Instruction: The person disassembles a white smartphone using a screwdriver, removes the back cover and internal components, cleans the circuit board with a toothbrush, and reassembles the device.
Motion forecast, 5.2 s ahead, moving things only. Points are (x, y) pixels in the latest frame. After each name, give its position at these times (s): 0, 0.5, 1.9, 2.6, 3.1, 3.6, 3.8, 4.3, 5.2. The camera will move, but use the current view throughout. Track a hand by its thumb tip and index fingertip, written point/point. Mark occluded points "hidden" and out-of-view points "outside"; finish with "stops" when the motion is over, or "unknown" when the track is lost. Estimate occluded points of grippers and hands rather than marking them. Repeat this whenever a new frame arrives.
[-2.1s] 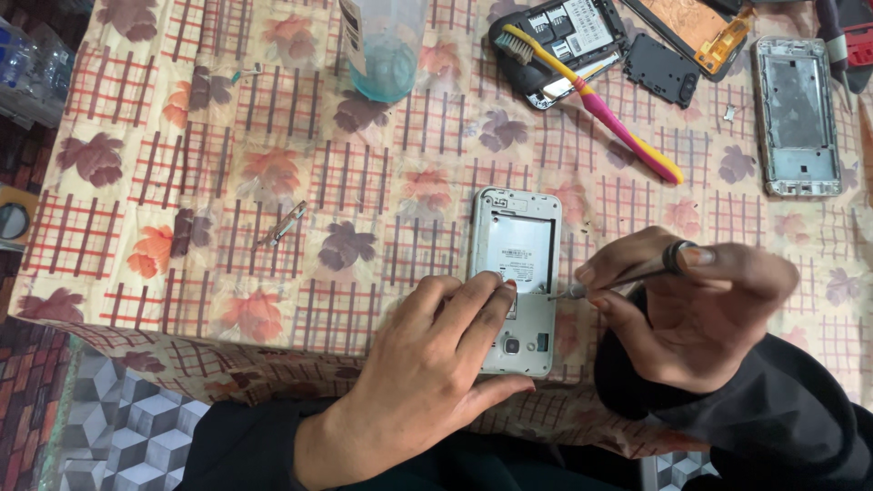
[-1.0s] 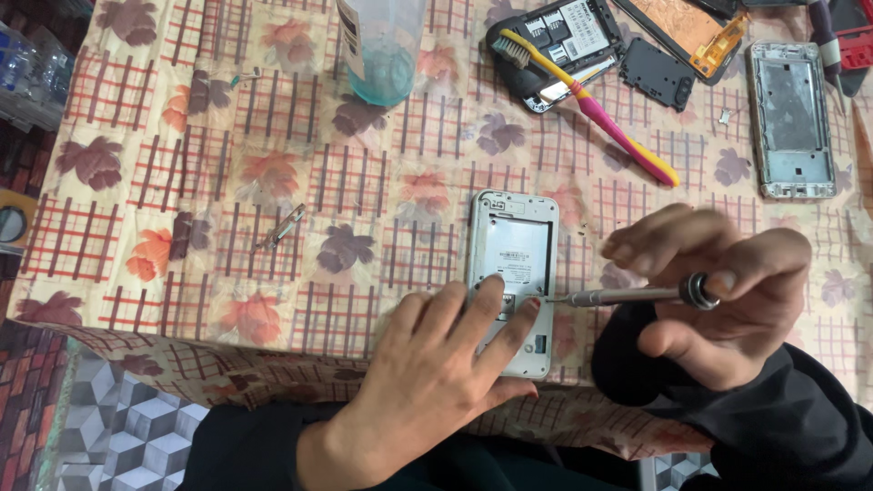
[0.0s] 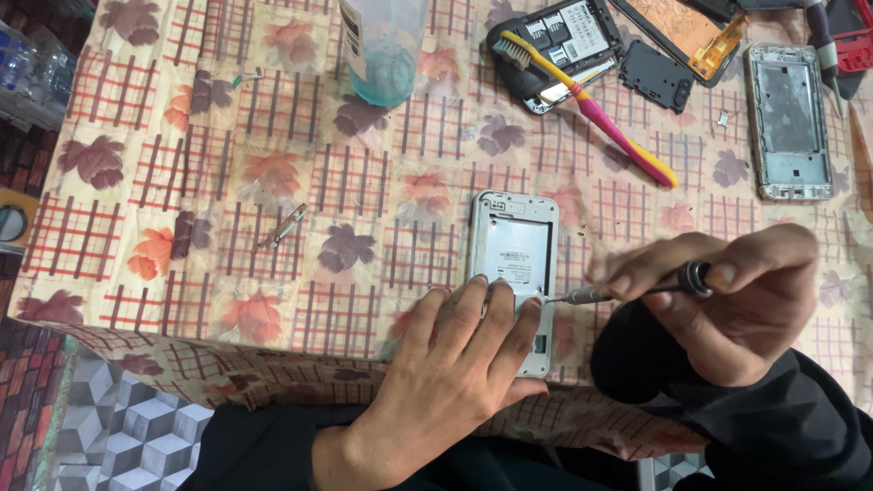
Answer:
precision screwdriver: (630, 288) (598, 321) (562, 299) (548, 309) (549, 313) (587, 318) (568, 300) (675, 283) (628, 289)
right hand: (662, 279)/(714, 254) (586, 331)/(578, 302) (569, 313)/(555, 278) (579, 321)/(552, 282) (568, 315)/(549, 277) (567, 318)/(574, 278) (572, 317)/(563, 280) (685, 294)/(718, 245) (650, 298)/(715, 253)

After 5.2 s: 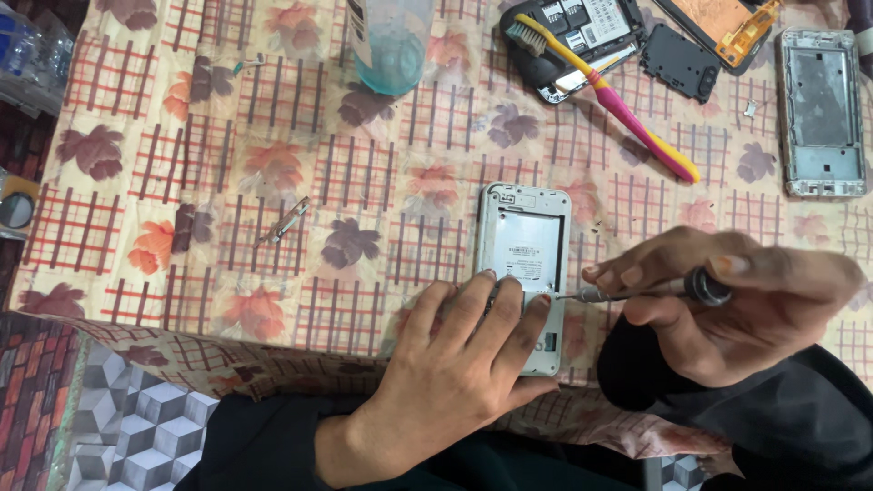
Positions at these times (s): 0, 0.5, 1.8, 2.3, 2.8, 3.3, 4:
precision screwdriver: (644, 291) (646, 300) (638, 294) (603, 286) (566, 298) (554, 303) (599, 268)
smartphone body: (522, 280) (524, 279) (523, 279) (523, 278) (524, 279) (523, 279) (490, 288)
white phone back frame: (522, 280) (524, 279) (523, 279) (523, 278) (524, 279) (523, 279) (490, 288)
left hand: (552, 385)/(529, 304) (555, 385)/(529, 307) (554, 389)/(529, 307) (552, 386)/(532, 303) (553, 390)/(528, 313) (549, 389)/(526, 312) (521, 402)/(483, 298)
right hand: (668, 301)/(743, 256) (650, 312)/(707, 264) (668, 297)/(733, 273) (602, 308)/(590, 270) (575, 325)/(568, 284) (569, 311)/(555, 271) (583, 282)/(574, 266)

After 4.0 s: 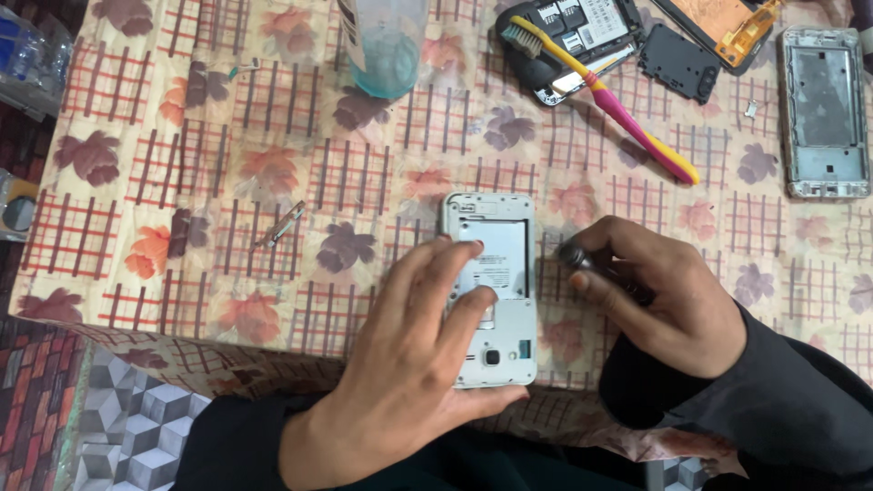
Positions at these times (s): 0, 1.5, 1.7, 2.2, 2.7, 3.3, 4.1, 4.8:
precision screwdriver: (600, 270) (611, 251) (661, 227) (651, 229) (648, 240) (712, 256) (676, 244) (653, 263)
smartphone body: (490, 289) (567, 271) (573, 249) (555, 251) (549, 252) (694, 110) (552, 258) (537, 307)
white phone back frame: (490, 289) (567, 282) (573, 246) (555, 251) (549, 252) (694, 110) (552, 258) (537, 307)
left hand: (520, 404)/(483, 299) (503, 288)/(528, 253) (484, 261)/(522, 224) (511, 284)/(514, 265) (512, 277)/(511, 251) (587, 269)/(577, 262) (522, 347)/(533, 242) (499, 357)/(495, 220)
right hand: (583, 283)/(575, 268) (601, 271)/(586, 224) (616, 276)/(620, 217) (605, 288)/(615, 227) (598, 295)/(605, 238) (723, 186)/(754, 150) (628, 270)/(635, 210) (603, 315)/(627, 221)

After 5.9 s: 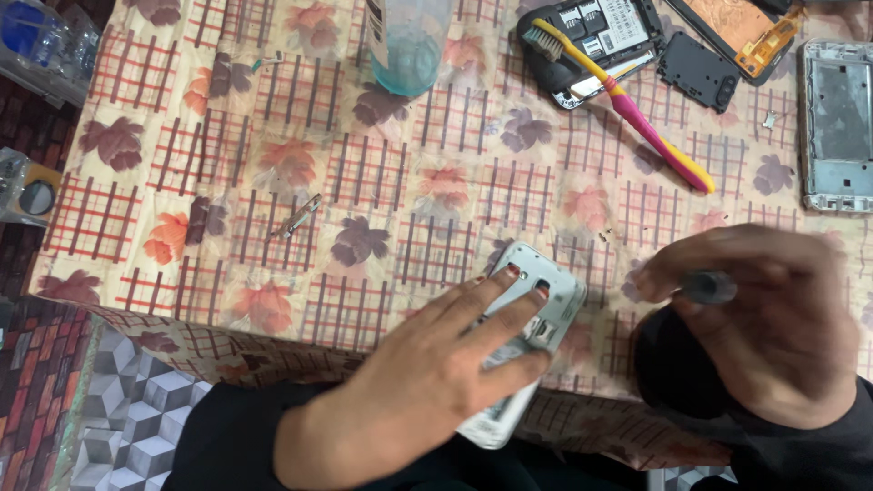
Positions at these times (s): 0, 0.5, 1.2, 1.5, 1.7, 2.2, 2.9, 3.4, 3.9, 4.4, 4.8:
precision screwdriver: (698, 288) (675, 297) (662, 324) (665, 344) (653, 323) (650, 332) (666, 329) (675, 316) (662, 328) (662, 308) (668, 310)
left hand: (501, 377)/(539, 358) (495, 377)/(492, 372) (508, 427)/(504, 370) (496, 411)/(500, 367) (496, 407)/(505, 363) (499, 402)/(511, 360) (500, 404)/(504, 362) (497, 404)/(500, 367) stops
right hand: (698, 291)/(722, 239) (696, 298)/(775, 259) (698, 380)/(718, 334) (631, 364)/(660, 324) (671, 333)/(698, 310) (633, 350)/(633, 332) (644, 342)/(739, 332) (693, 324)/(776, 300) (656, 357)/(748, 332) (645, 351)/(739, 291) (678, 325)/(742, 291)

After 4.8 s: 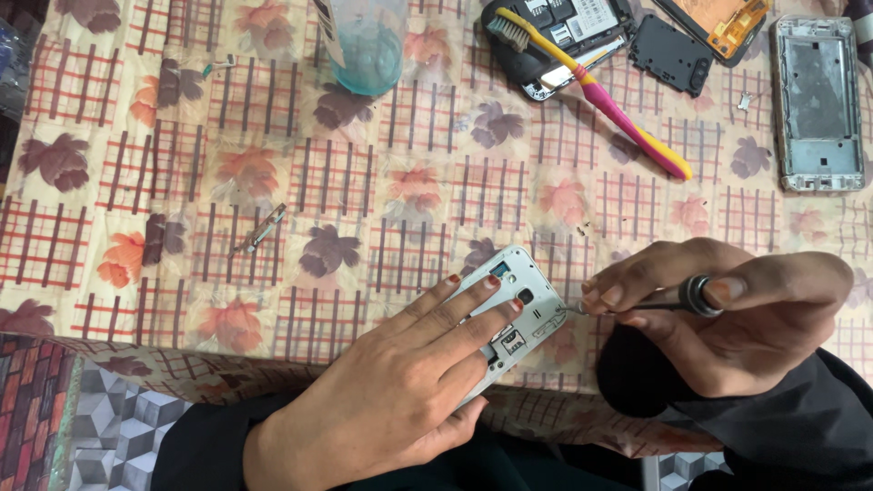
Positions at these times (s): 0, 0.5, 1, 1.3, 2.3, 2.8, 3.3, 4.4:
precision screwdriver: (647, 303) (649, 305) (658, 313) (688, 292) (642, 303) (656, 287) (598, 286) (649, 278)
smartphone body: (488, 338) (489, 338) (490, 339) (481, 317) (497, 277) (484, 258) (428, 227) (455, 259)
white phone back frame: (488, 338) (489, 338) (490, 339) (481, 317) (510, 303) (497, 288) (428, 227) (455, 259)
left hand: (478, 407)/(476, 373) (481, 408)/(477, 376) (479, 407)/(476, 376) (481, 395)/(467, 341) (465, 318)/(449, 324) (453, 316)/(439, 312) (393, 265)/(387, 243) (444, 378)/(420, 300)
right hand: (658, 316)/(719, 281) (669, 310)/(729, 276) (648, 335)/(711, 304) (676, 315)/(787, 260) (623, 279)/(593, 248) (600, 253)/(632, 182) (592, 261)/(556, 230) (641, 245)/(585, 227)

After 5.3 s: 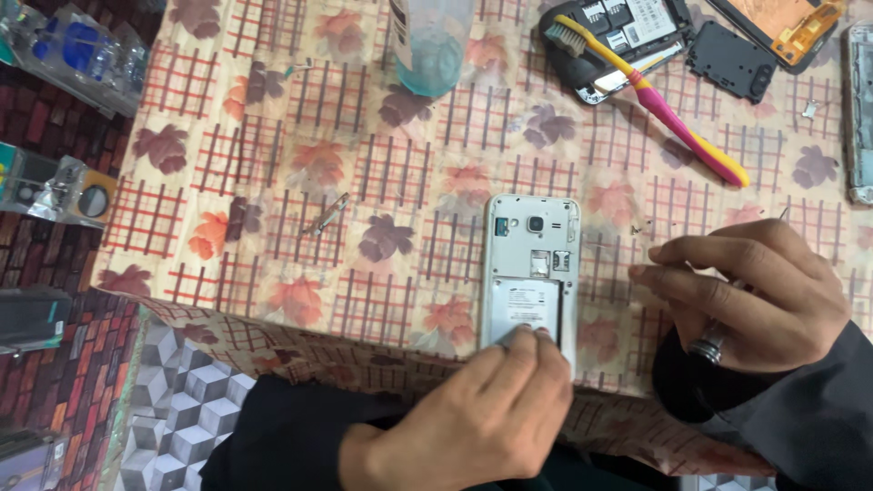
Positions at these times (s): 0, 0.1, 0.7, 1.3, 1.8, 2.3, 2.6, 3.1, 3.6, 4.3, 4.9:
precision screwdriver: (723, 321) (712, 325) (663, 348) (656, 353) (675, 347) (680, 344) (733, 349) (816, 180) (708, 385) (674, 372) (651, 375)
smartphone body: (531, 289) (536, 288) (532, 291) (529, 296) (552, 302) (552, 302) (542, 306) (557, 307) (553, 312) (560, 304) (549, 299)
white phone back frame: (531, 289) (535, 289) (521, 298) (524, 300) (545, 305) (544, 306) (644, 192) (780, 96) (772, 91) stops
teal circuit board: hidden hidden hidden hidden hidden hidden (550, 265) (550, 263) (546, 265) (481, 243) (464, 196)
left hand: (537, 373)/(542, 350) (548, 378)/(546, 349) (574, 381)/(561, 352) (503, 374)/(511, 351) (574, 391)/(560, 363) (583, 392)/(560, 367) (566, 343)/(583, 341) (528, 325)/(525, 264) (525, 330)/(525, 278) (460, 277)/(474, 213) (442, 248)/(457, 195)
right hand: (642, 292)/(649, 265) (641, 311)/(637, 279) (591, 376)/(588, 343) (566, 387)/(562, 344) (597, 370)/(593, 337) (594, 368)/(594, 333) (656, 311)/(673, 259) (746, 187)/(779, 141) (636, 379)/(626, 345) (643, 386)/(620, 351) (648, 389)/(616, 375)

